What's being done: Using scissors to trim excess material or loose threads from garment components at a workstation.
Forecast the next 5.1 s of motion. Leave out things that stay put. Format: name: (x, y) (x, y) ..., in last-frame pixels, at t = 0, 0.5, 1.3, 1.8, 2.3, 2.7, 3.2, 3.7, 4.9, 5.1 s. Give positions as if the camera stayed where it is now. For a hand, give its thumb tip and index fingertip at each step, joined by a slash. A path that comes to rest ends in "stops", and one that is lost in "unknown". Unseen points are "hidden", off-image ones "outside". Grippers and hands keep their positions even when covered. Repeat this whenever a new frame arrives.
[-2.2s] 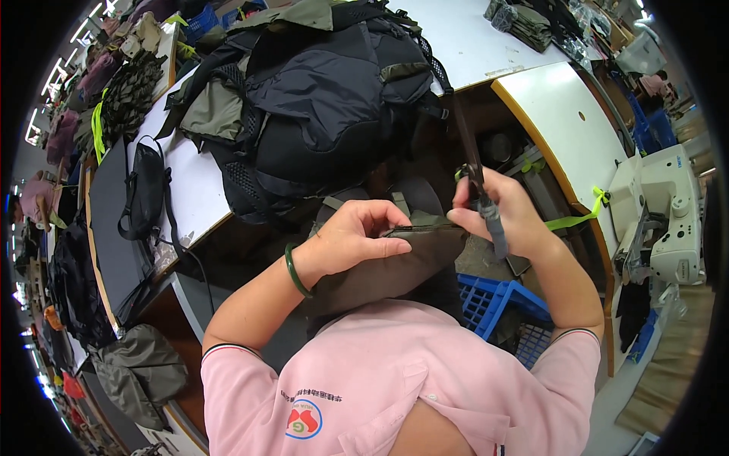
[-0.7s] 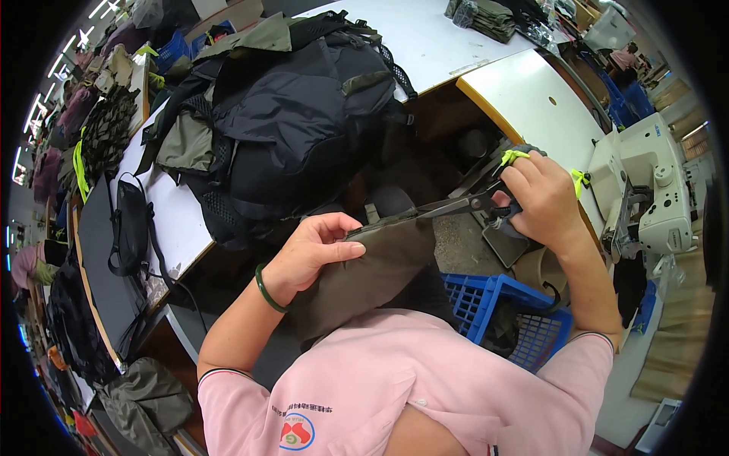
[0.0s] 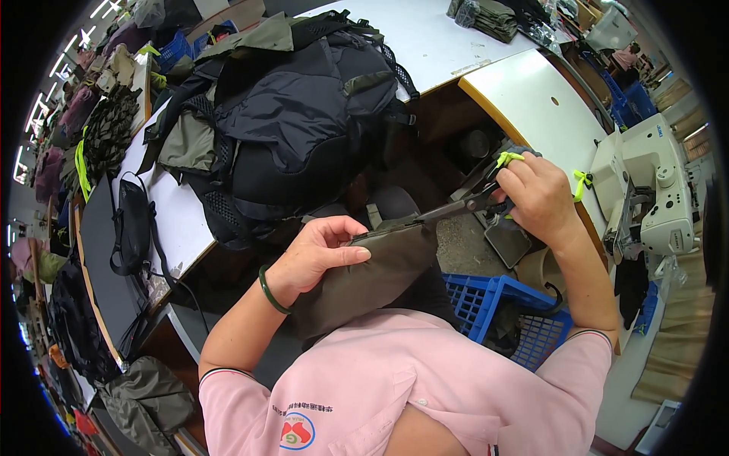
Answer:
large scissors with wrapped handles: (472, 203) (449, 223) (457, 245) (455, 253) (455, 253) (465, 244) (450, 250) (468, 253) (438, 246) (434, 252)
left hand: (366, 256)/(367, 239) (372, 258)/(371, 248) (408, 276)/(400, 267) (406, 277)/(399, 270) (407, 278)/(401, 270) (403, 276)/(397, 269) (381, 263)/(377, 250) (345, 272)/(347, 280) (353, 279)/(338, 271) (358, 281)/(343, 274)
right hand: (501, 188)/(509, 182) (437, 246)/(439, 226) (489, 244)/(488, 228) (489, 251)/(493, 241) (485, 255)/(488, 242) (492, 247)/(496, 237) (446, 272)/(449, 246) (465, 267)/(468, 247) (462, 246)/(466, 226) (466, 249)/(465, 232)

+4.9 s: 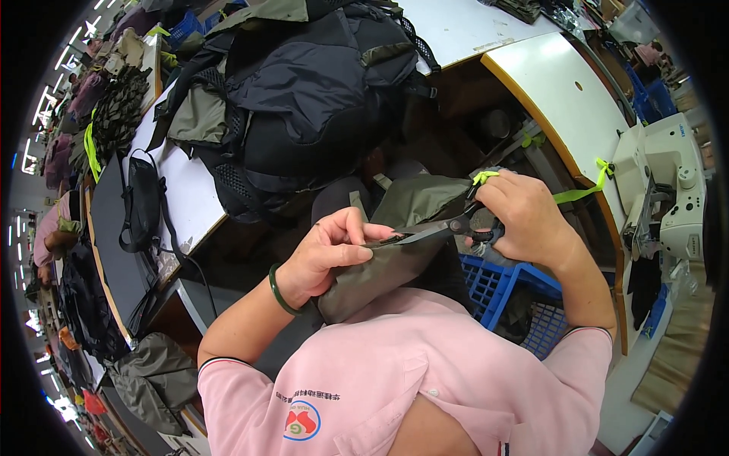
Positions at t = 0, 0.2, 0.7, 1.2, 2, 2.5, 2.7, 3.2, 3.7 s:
large scissors with wrapped handles: (458, 225) (454, 230) (454, 236) (433, 233) (465, 205) (447, 197) (452, 202) (466, 224) (460, 229)
left hand: (367, 255)/(352, 247) (373, 257)/(357, 250) (373, 266)/(359, 254) (378, 261)/(363, 250) (385, 261)/(371, 251) (387, 253)/(381, 235) (385, 247)/(372, 233) (366, 251)/(366, 256) (371, 254)/(373, 257)
right hand: (483, 227)/(488, 205) (488, 230)/(487, 211) (488, 231)/(492, 220) (457, 241)/(467, 212) (460, 238)/(467, 209) (430, 234)/(436, 217) (442, 236)/(449, 220) (496, 210)/(502, 202) (494, 207)/(500, 203)

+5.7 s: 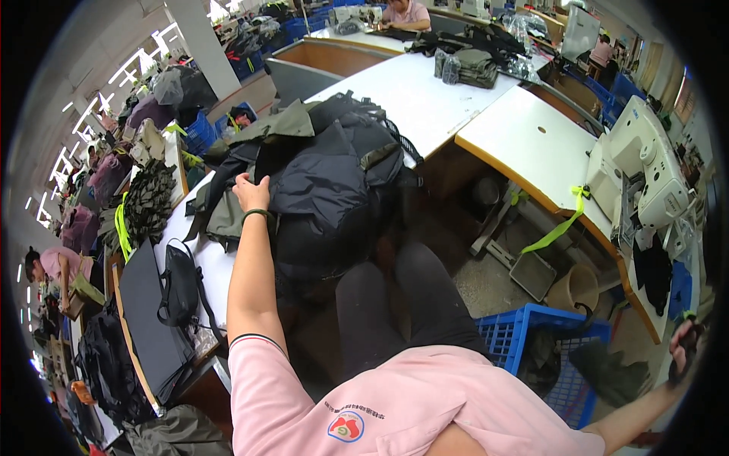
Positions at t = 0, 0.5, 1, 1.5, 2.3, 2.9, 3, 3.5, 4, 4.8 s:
large scissors with wrapped handles: hidden (459, 164) (410, 158) (476, 137) (453, 218) (478, 229) (476, 231) (460, 273) (479, 282) (479, 291)
olive green fabric piece: (279, 123) (351, 141) (378, 214) (417, 223) (391, 300) (396, 300) (397, 299) (393, 286) (405, 285) (403, 291)
left hand: (265, 180)/(244, 176) (347, 204)/(353, 186) (332, 205)/(327, 192) (306, 171)/(303, 168) (342, 303)/(339, 282) (378, 281)/(380, 275) (379, 281)/(380, 275) (390, 320)/(394, 315) (388, 327)/(395, 324) (388, 329)/(397, 326)

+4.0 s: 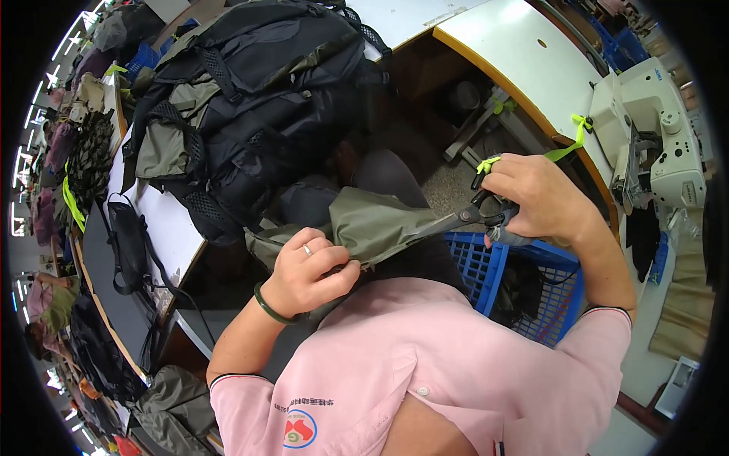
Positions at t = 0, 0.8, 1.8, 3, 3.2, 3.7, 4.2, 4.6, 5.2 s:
large scissors with wrapped handles: (468, 215) (466, 225) (470, 223) (432, 213) (427, 215) (429, 214) (429, 195) (442, 203) (417, 232)
olive green fabric piece: (364, 228) (363, 236) (367, 236) (350, 263) (350, 263) (348, 263) (344, 254) (348, 221) (346, 228)
left hand: (349, 268)/(356, 268) (349, 271)/(358, 270) (348, 271)/(351, 270) (381, 256)/(374, 242) (382, 255)/(376, 240) (379, 254)/(372, 241) (343, 238)/(339, 227) (326, 261)/(329, 265) (330, 264)/(332, 270)
right hand: (492, 229)/(493, 191) (497, 231)/(492, 203) (496, 230)/(499, 204) (461, 221)/(463, 186) (460, 215)/(457, 186) (459, 211)/(463, 187) (425, 226)/(422, 202) (441, 224)/(439, 202) (444, 223)/(443, 202)

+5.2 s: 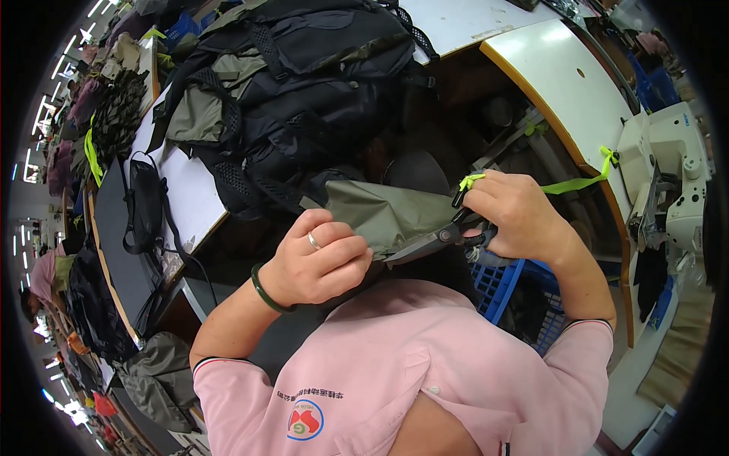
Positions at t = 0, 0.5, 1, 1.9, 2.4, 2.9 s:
large scissors with wrapped handles: (448, 235) (468, 215) (452, 228) (457, 230) (480, 217) (459, 232)
right hand: (474, 230)/(477, 210) (484, 220)/(493, 198) (473, 213)/(481, 199) (487, 206)/(494, 204) (466, 227)/(477, 207) (488, 211)/(493, 206)

